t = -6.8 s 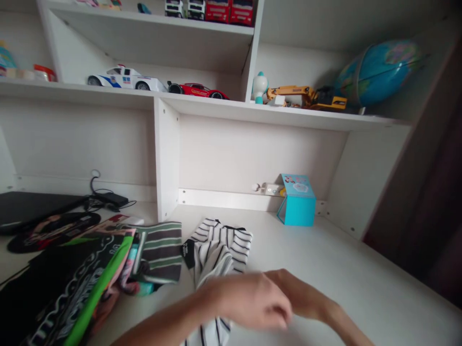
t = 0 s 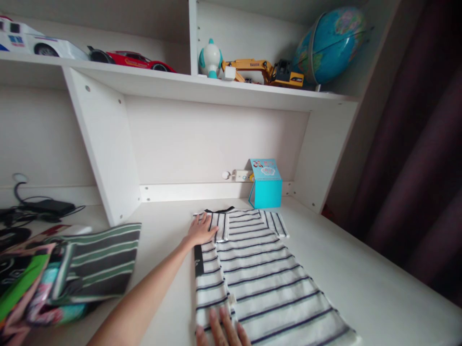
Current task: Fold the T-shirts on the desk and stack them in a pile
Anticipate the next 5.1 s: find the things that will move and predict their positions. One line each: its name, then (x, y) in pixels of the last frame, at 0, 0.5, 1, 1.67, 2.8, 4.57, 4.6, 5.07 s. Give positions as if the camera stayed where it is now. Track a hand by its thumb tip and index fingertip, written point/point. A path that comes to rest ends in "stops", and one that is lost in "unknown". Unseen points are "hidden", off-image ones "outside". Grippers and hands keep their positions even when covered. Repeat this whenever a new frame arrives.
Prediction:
white T-shirt with thin black stripes: (256, 274) (253, 274) (252, 272) (235, 278) (233, 262) (234, 274) (236, 274) (234, 286)
left hand: (218, 229)/(211, 217) (222, 232)/(219, 222) (220, 232)/(219, 221) (210, 223)/(212, 216) (210, 228)/(209, 217) (221, 232)/(211, 218) (221, 232)/(212, 218) outside/(241, 326)

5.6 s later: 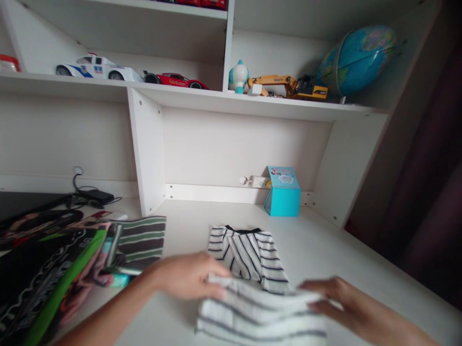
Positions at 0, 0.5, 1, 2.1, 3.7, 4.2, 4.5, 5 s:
white T-shirt with thin black stripes: (253, 288) (247, 257) (245, 258) (248, 267) (367, 283) (348, 283) (301, 282) (301, 282)
left hand: (222, 296)/(223, 294) (222, 227)/(219, 226) (221, 227)/(221, 222) (213, 267)/(222, 252) outside/(309, 322) outside/(309, 329) outside (184, 299)/(189, 305)

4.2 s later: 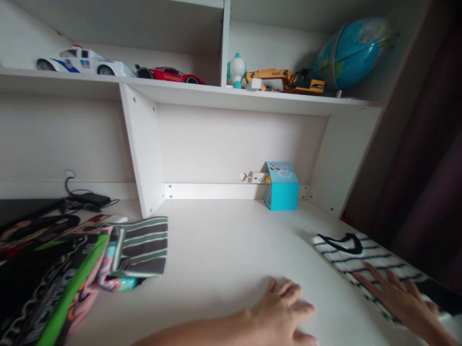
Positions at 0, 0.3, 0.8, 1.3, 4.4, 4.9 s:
green and gray striped T-shirt: (142, 247) (142, 247) (141, 250) (137, 232) (240, 272) (239, 254)
left hand: outside/(316, 315) outside/(283, 343) (195, 297)/(200, 303) (190, 290)/(196, 296) (220, 237)/(222, 228) (218, 225)/(211, 219)

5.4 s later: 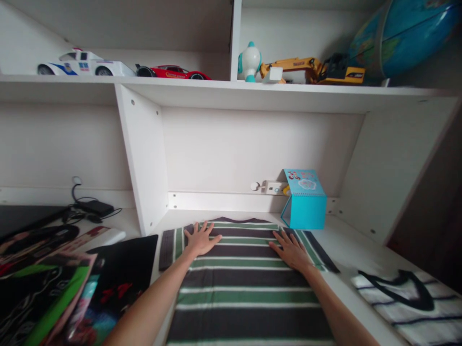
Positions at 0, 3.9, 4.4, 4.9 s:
green and gray striped T-shirt: (245, 281) (250, 320) (264, 331) (256, 313)
left hand: (220, 236)/(214, 223) (226, 226)/(226, 219) (228, 234)/(232, 224) (229, 235)/(229, 226)
right hand: (272, 246)/(275, 233) (241, 242)/(240, 234) outside unknown

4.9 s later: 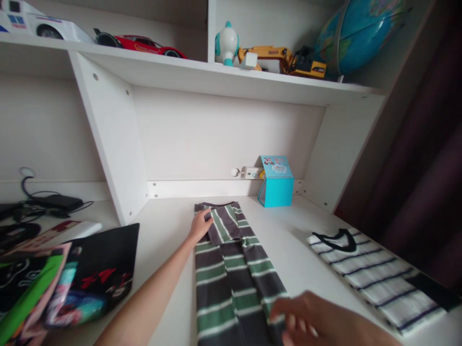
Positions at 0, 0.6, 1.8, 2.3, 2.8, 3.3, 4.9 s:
green and gray striped T-shirt: (235, 277) (232, 260) (236, 277) (242, 301) (250, 337) (232, 271) (243, 267)
left hand: (211, 218)/(211, 209) (210, 218)/(207, 210) (215, 220)/(207, 208) outside outside/(221, 337) (203, 231)/(201, 230) (248, 328)/(269, 306)

